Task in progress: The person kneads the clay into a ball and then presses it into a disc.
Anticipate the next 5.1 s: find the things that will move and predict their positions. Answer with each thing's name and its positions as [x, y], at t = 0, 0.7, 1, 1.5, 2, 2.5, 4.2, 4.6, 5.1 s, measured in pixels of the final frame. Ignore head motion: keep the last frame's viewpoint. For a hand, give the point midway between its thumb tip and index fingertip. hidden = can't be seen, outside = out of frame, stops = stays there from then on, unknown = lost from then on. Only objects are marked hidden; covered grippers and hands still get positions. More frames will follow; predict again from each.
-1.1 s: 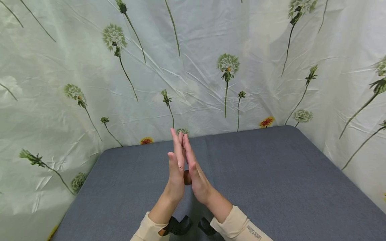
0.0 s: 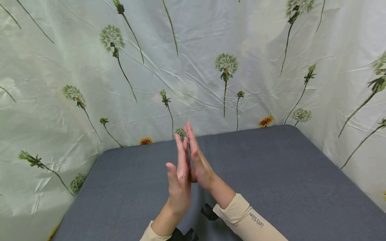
right hand: [190, 135] [179, 149] [182, 139] [189, 144] [186, 153] [183, 140] unknown

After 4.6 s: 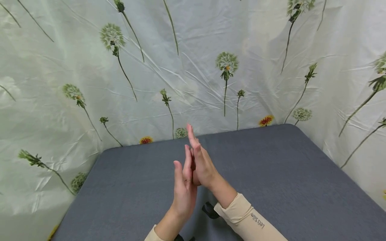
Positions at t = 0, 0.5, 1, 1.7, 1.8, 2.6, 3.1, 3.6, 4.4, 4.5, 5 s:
brown clay ball: hidden [189, 177] [192, 178] [195, 179] [193, 178] [205, 179] [189, 180] [189, 180] [188, 180] [186, 179] [207, 178]
left hand: [180, 151] [168, 136] [192, 151] [174, 147] [171, 143] [190, 148] [168, 142] unknown
right hand: [191, 135] [189, 149] [187, 144] [194, 140] [195, 143] [208, 136] [193, 145] [198, 143] [192, 145] [188, 148] [207, 134]

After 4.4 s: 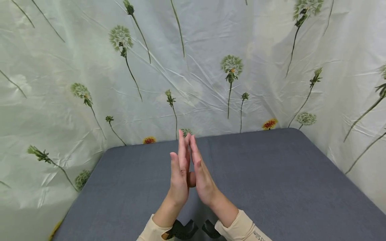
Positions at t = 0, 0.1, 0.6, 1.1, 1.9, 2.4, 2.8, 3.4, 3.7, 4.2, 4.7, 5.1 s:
brown clay ball: [191, 179] [190, 179] [210, 179] [204, 175] [202, 175] [212, 174] [193, 174] [213, 174] [213, 173] [193, 173] [213, 172] [194, 174]
left hand: [174, 140] [173, 140] [200, 150] [189, 147] [189, 145] [198, 152] [176, 142] [200, 152] [200, 152] [179, 142] [200, 154] [178, 144]
right hand: [196, 145] [192, 147] [211, 134] [207, 137] [207, 138] [217, 132] [198, 143] [218, 131] [217, 132] [198, 142] [218, 131] [198, 142]

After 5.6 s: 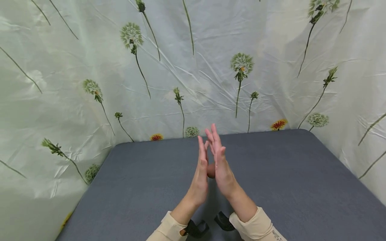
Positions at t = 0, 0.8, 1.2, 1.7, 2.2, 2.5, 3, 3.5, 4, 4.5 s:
brown clay ball: [211, 171] [198, 172] [207, 171] [219, 171] [196, 171] [210, 169] [216, 169] [195, 169] [219, 169] [194, 168]
left hand: [199, 146] [181, 139] [193, 143] [208, 152] [181, 138] [197, 144] [202, 148] [180, 137] [204, 148] [180, 137]
right hand: [217, 135] [203, 143] [212, 137] [224, 131] [200, 144] [214, 135] [219, 133] [199, 145] [222, 131] [197, 146]

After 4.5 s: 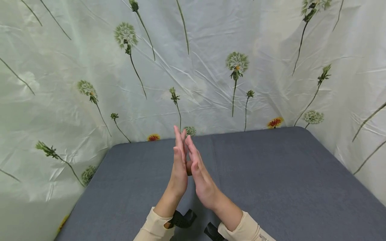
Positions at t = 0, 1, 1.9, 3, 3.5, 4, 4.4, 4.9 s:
brown clay ball: [189, 168] [195, 167] [211, 168] [215, 165] [201, 165] [190, 165] [206, 164] [205, 164]
left hand: [175, 137] [178, 139] [199, 150] [204, 150] [185, 141] [177, 136] [195, 143] [190, 142]
right hand: [192, 146] [199, 142] [212, 133] [217, 131] [203, 139] [190, 147] [207, 136] [205, 138]

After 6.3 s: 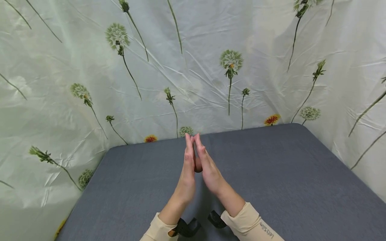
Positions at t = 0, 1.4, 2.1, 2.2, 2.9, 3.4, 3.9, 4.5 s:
brown clay ball: [198, 165] [188, 166] [206, 165] [201, 165] [194, 165] [203, 163] [179, 165] [202, 161]
left hand: [184, 141] [171, 138] [194, 148] [188, 145] [186, 143] [188, 145] [160, 135] [186, 146]
right hand: [197, 140] [192, 147] [205, 137] [201, 141] [194, 144] [204, 139] [183, 153] [204, 137]

